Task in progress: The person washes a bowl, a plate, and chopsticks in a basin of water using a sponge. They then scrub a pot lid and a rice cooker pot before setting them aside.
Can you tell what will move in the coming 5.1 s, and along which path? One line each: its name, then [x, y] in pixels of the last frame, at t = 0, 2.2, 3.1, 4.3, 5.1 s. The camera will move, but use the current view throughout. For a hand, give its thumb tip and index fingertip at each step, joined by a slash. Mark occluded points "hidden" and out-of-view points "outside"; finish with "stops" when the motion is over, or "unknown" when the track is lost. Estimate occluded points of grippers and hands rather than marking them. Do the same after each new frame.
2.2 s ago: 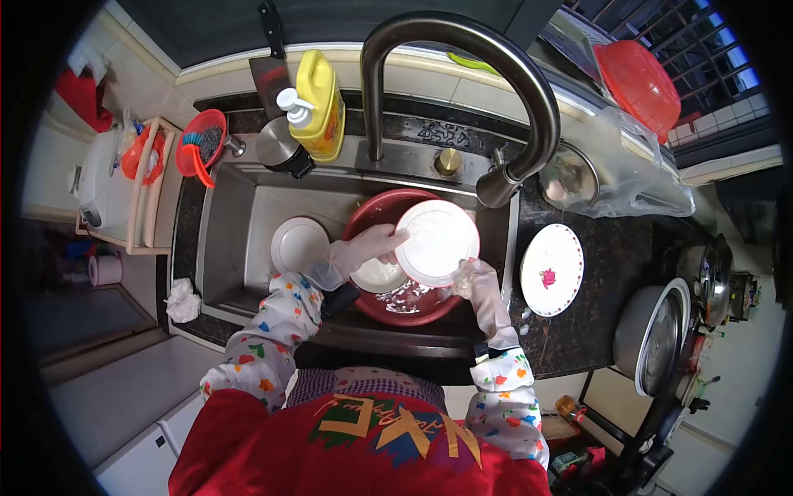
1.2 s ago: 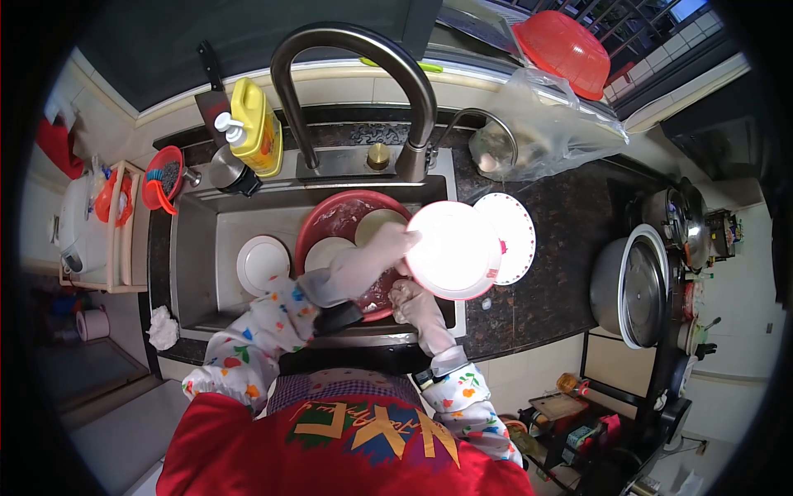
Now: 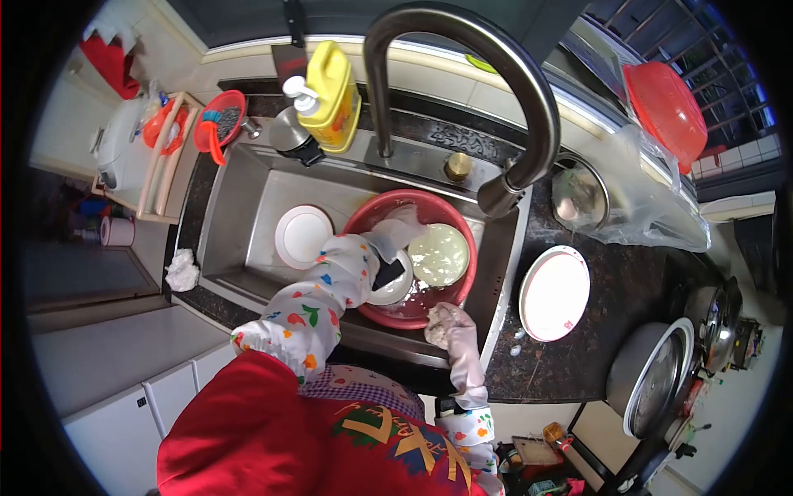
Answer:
pale green round lid: [437, 254] [397, 276] [388, 287] [395, 283] [387, 271]
beige dishcloth: [440, 325] [419, 286] hidden [421, 261] [403, 281]
left hand: [423, 228]/[416, 212] [372, 263]/[386, 250] [374, 257]/[393, 254] [387, 294]/[389, 261] [379, 286]/[376, 253]
right hand: [443, 309]/[439, 304] [405, 284]/[405, 269] [395, 257]/[398, 237] [428, 250]/[433, 238] [405, 300]/[396, 282]

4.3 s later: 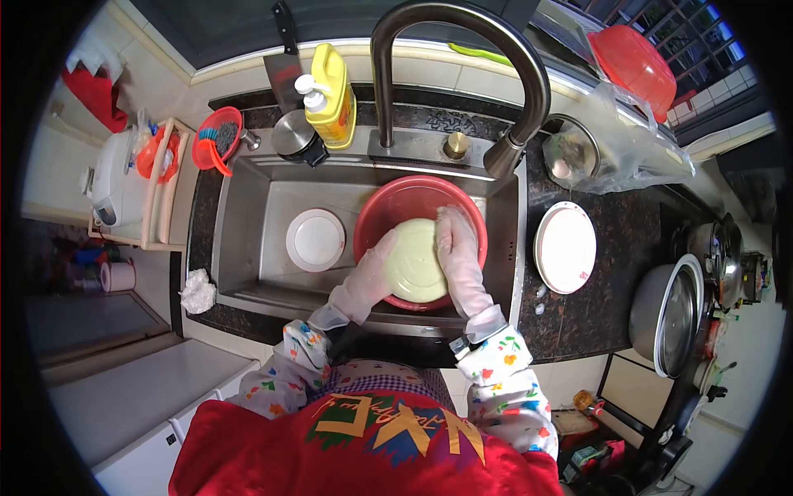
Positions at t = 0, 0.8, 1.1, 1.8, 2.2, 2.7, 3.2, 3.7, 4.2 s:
pale green round lid: [418, 260] [407, 252] [421, 259] [413, 250] [408, 266] [412, 213] [425, 214] [504, 217] [562, 251]
beige dishcloth: [441, 232] [427, 254] [458, 248] [409, 263] [417, 244] [477, 286] [467, 296] [460, 299] hidden
left hand: [415, 268]/[411, 237] [405, 264]/[396, 234] [394, 244]/[387, 255] [388, 235]/[400, 231] [395, 247]/[400, 238] [389, 210]/[387, 217] [400, 217]/[403, 217] [474, 214]/[475, 216] [553, 234]/[537, 244]
right hand: [446, 220]/[448, 209] [432, 273]/[421, 255] [451, 245]/[452, 237] [410, 264]/[423, 243] [420, 255]/[417, 235] [480, 285]/[477, 274] [469, 294]/[466, 283] [461, 298]/[459, 287] [464, 310]/[466, 290]

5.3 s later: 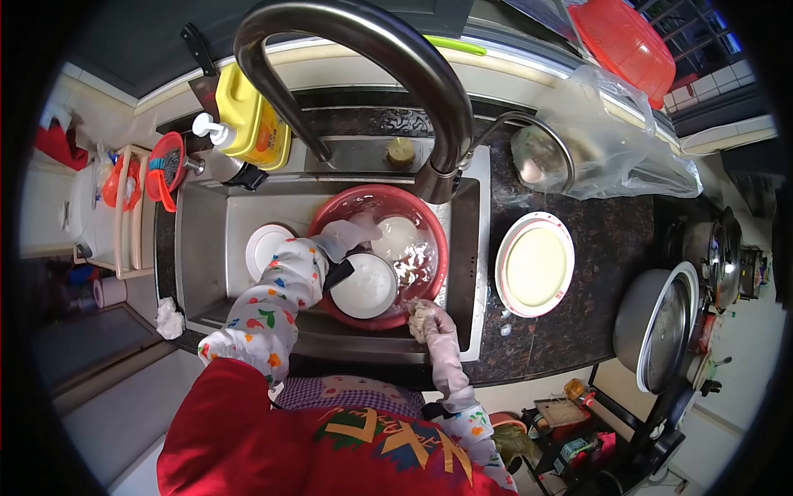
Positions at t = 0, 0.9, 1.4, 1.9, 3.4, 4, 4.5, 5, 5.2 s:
small white bowl with blue pattern: [395, 238] [358, 253] [364, 272] [364, 278] [364, 279] [366, 277] [368, 284] [365, 297] [366, 302]
beige dishcloth: [421, 320] [381, 281] hidden hidden [378, 277] [371, 299] [383, 279] [375, 277] [350, 276]
left hand: [378, 233]/[377, 224] [347, 246]/[346, 225] [345, 270]/[345, 257] [351, 291]/[358, 288] [343, 282]/[338, 251] [347, 288]/[336, 256] [348, 291]/[342, 259] [346, 302]/[344, 271] [353, 294]/[354, 276]
right hand: [425, 312]/[419, 302] [383, 284]/[376, 266] [348, 272]/[347, 267] [340, 273]/[334, 258] [369, 278]/[369, 276] [366, 280]/[367, 279] [369, 279]/[378, 273] [370, 283]/[373, 269] [356, 283]/[346, 267]

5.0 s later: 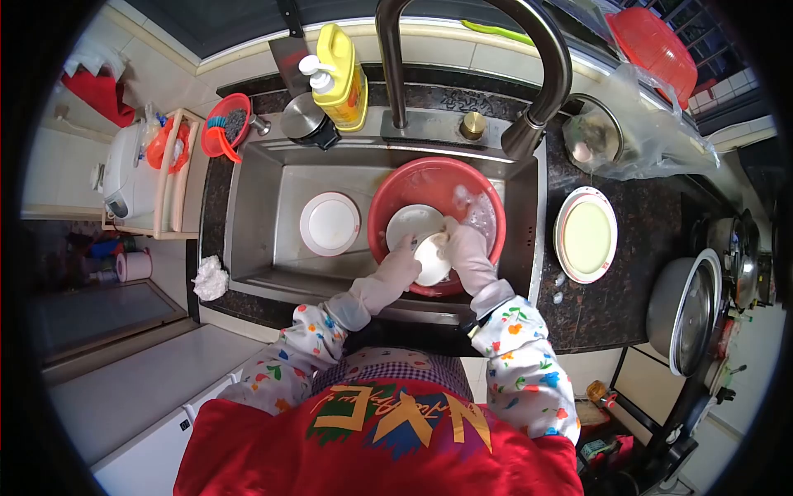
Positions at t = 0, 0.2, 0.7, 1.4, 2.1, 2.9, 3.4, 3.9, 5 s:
small white bowl with blue pattern: [431, 258] [431, 263] [421, 247] [413, 257] [411, 248] [442, 203] [438, 195] [460, 202] [625, 224]
beige dishcloth: [442, 239] [422, 233] hidden hidden [429, 237] [473, 251] [505, 269] [564, 259] [537, 306]
left hand: [413, 261]/[412, 233] [421, 254]/[419, 239] [405, 232]/[405, 231] [412, 225]/[424, 250] [401, 219]/[414, 225] [446, 181]/[449, 191] [454, 193]/[453, 195] [451, 194]/[457, 199] [613, 242]/[619, 238]
right hand: [437, 245]/[441, 231] [427, 241]/[419, 224] [410, 273]/[402, 264] [410, 277]/[406, 251] [436, 243]/[435, 233] [476, 245]/[473, 237] [521, 259]/[507, 253] [580, 252]/[572, 239] [544, 298]/[539, 281]

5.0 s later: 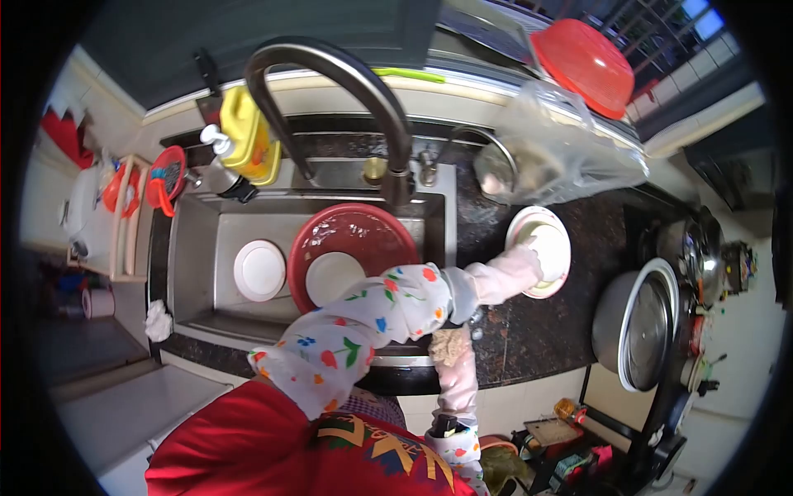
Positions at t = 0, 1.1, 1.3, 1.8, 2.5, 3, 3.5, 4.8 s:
large white bowl with leaf pattern: [335, 279] [343, 269] [341, 272] [332, 288] [323, 270] [318, 271] [321, 268] [331, 256]
beige dishcloth: [449, 345] [393, 307] [381, 300] [324, 257] [317, 265] [340, 268] [353, 263] [338, 280]
left hand: [529, 272]/[537, 268] [354, 282]/[354, 271] [349, 265]/[355, 263] [337, 280]/[346, 259] [321, 252]/[335, 245] [301, 238]/[324, 243] [313, 254]/[319, 245] [298, 248]/[322, 240]
right hand: [454, 337]/[450, 320] [406, 292]/[395, 291] [397, 285]/[387, 282] [325, 251]/[325, 247] [321, 252]/[327, 235] [351, 270]/[345, 263] [358, 264]/[352, 259] [340, 297]/[334, 278]

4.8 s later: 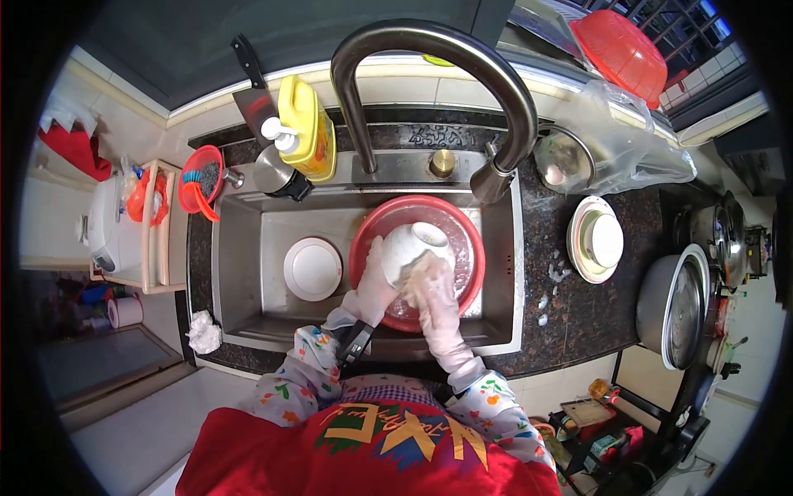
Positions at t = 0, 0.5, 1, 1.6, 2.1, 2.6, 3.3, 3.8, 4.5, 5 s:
large white bowl with leaf pattern: [416, 254] [416, 287] [413, 289] [411, 275] [421, 265] [405, 253] [408, 249] [420, 272] [427, 261] [411, 238]
beige dishcloth: [421, 278] [448, 254] [423, 249] [452, 277] [398, 295] [461, 275] [460, 283] [419, 268] [399, 272] [431, 284]
left hand: [381, 249]/[402, 237] [397, 245]/[423, 257] [421, 266]/[422, 277] [393, 268]/[392, 240] [397, 255]/[412, 259] [405, 259]/[387, 224] [408, 270]/[393, 227] [404, 263]/[407, 238] [401, 252]/[401, 228] [403, 254]/[377, 215]
right hand: [423, 295]/[417, 277] [450, 248]/[433, 243] [421, 265]/[415, 244] [454, 271]/[438, 250] [400, 305]/[399, 290] [459, 276]/[459, 262] [459, 295]/[463, 270] [414, 286]/[412, 257] [396, 277]/[391, 259] [433, 282]/[436, 271]

